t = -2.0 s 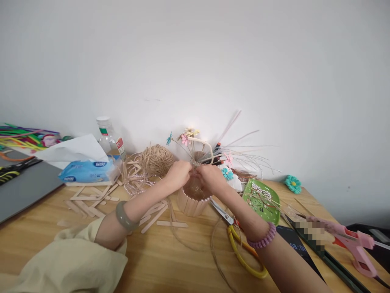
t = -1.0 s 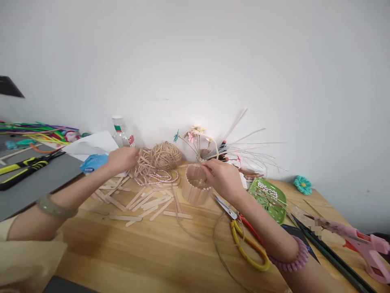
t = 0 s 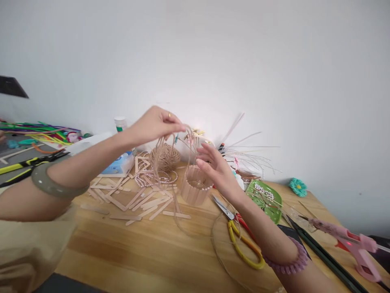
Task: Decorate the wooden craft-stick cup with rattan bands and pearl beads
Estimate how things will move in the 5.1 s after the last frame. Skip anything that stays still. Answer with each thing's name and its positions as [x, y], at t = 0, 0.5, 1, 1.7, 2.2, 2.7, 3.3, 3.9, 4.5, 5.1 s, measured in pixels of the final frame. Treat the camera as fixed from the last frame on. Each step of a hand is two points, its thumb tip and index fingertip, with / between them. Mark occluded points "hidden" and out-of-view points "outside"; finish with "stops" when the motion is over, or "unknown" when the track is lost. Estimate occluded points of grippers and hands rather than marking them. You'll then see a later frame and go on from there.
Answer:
wooden craft-stick cup: [197, 186] [197, 186] [197, 186] [197, 186] [197, 186] [197, 186] [197, 183] [198, 200] [200, 192] [200, 193]
jute twine strand: [183, 130] [197, 146] [190, 163] [201, 200] [200, 194] [199, 190] [199, 186] [200, 189] [204, 179] [208, 182]
left hand: [186, 129]/[185, 132] [166, 125]/[165, 128] [153, 144]/[152, 140] [192, 199]/[191, 202] [186, 191]/[186, 195] [188, 189]/[190, 181] [189, 185]/[191, 185] [188, 185]/[189, 187] [192, 178]/[196, 174] [203, 185]/[203, 179]
right hand: [196, 160]/[198, 144] [231, 170]/[225, 177] [231, 180]/[231, 186] [209, 202]/[209, 204] [212, 195]/[211, 199] [213, 193]/[208, 182] [210, 187]/[206, 185] [210, 191]/[210, 190] [214, 181]/[214, 182] [211, 182]/[212, 182]

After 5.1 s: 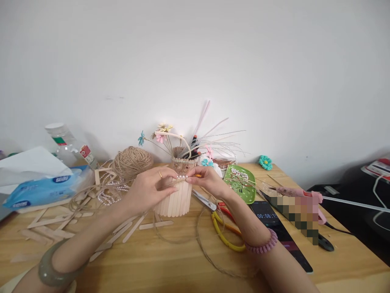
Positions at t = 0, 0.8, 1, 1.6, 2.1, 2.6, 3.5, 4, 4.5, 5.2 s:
jute twine strand: [181, 181] [176, 177] [176, 178] [175, 178] [175, 179] [175, 179] [174, 183] stops
left hand: [176, 186]/[177, 179] [170, 177]/[171, 175] [170, 179]/[174, 177] [171, 180]/[169, 177] [168, 177]/[168, 177] [168, 183]/[170, 178] [165, 182]/[165, 183] [164, 182]/[158, 180] [166, 183]/[158, 180] [168, 182]/[160, 180]

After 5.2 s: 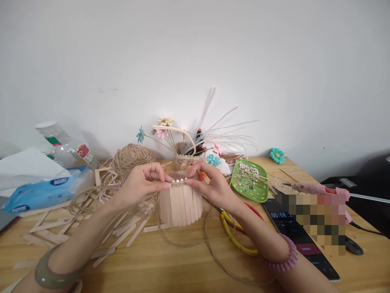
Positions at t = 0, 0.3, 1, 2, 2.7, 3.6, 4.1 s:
wooden craft-stick cup: [180, 203] [181, 205] [182, 209] [199, 209] [197, 215] [186, 184] [176, 189]
jute twine strand: [179, 185] [179, 182] [183, 190] [190, 185] [189, 188] [178, 169] [174, 188]
left hand: [172, 184]/[162, 182] [169, 184]/[164, 180] [171, 192]/[168, 191] [174, 193]/[167, 192] [173, 202]/[176, 197] [173, 178]/[171, 174] [174, 187]/[178, 187]
right hand: [186, 181]/[190, 180] [190, 183]/[188, 183] [194, 187]/[192, 185] [213, 174]/[215, 176] [209, 178]/[211, 177] [210, 164]/[208, 144] [251, 174]/[237, 162]

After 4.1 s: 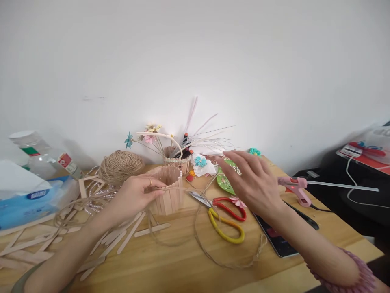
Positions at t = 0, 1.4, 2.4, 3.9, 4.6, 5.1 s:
jute twine strand: [163, 189] [162, 199] [164, 200] stops
black smartphone: [276, 236] [276, 236] [276, 236] [276, 236] [276, 230] [308, 246]
pink flower on a stem: [237, 201] [242, 199] [216, 125] [174, 133] [191, 144] [191, 144]
left hand: [164, 188]/[167, 188] [160, 199]/[162, 200] [161, 199]/[165, 201] [160, 198]/[166, 201] [161, 199]/[162, 199] unknown
right hand: [229, 170]/[217, 161] [245, 204]/[236, 205] [202, 143]/[202, 148] [168, 154]/[165, 158] [272, 246]/[285, 224] [314, 264]/[322, 237]

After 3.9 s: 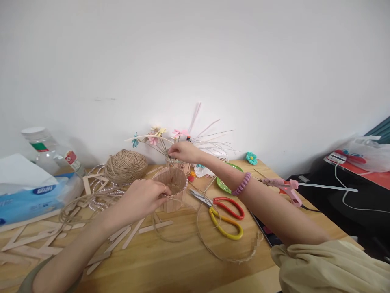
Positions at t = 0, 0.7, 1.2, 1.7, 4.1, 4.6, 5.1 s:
jute twine strand: [170, 197] [163, 197] [165, 198] [167, 199] [150, 201] [128, 165] [136, 171]
looped lengths of jute twine: [216, 255] [216, 255] [216, 255] [216, 255] [254, 256] [238, 242] [255, 229]
black smartphone: [268, 230] [270, 226] [298, 241] [291, 228] stops
pink flower on a stem: [179, 134] [195, 146] stops
right hand: [172, 155]/[169, 158] [267, 242]/[279, 222] [304, 257]/[311, 233] [290, 221]/[290, 213] [236, 195]/[233, 201] [216, 207]/[214, 212] [226, 152]/[226, 152]

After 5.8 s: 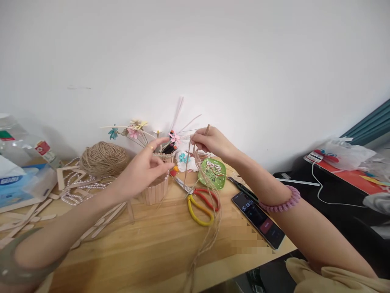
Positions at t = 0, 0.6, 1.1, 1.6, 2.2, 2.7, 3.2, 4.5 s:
looped lengths of jute twine: [210, 199] [223, 102] [227, 124] [228, 129] [230, 161] stops
thin rattan stem: [217, 173] [217, 173] [217, 173] [217, 173] [219, 174] [216, 166] [234, 176] [200, 129]
thin rattan stem: [243, 170] [243, 170] [243, 170] [243, 170] [243, 170] [248, 167] [254, 164] [207, 150]
left hand: [173, 162]/[169, 140] [192, 151]/[191, 159] [216, 149]/[219, 136] [202, 183]/[196, 184] [197, 172]/[204, 169] [198, 165]/[198, 171] [219, 166]/[220, 172] [203, 175]/[197, 167]
right hand: [193, 138]/[196, 146] outside [245, 120]/[245, 123] [231, 124]/[231, 123] [254, 172]/[254, 172] unknown

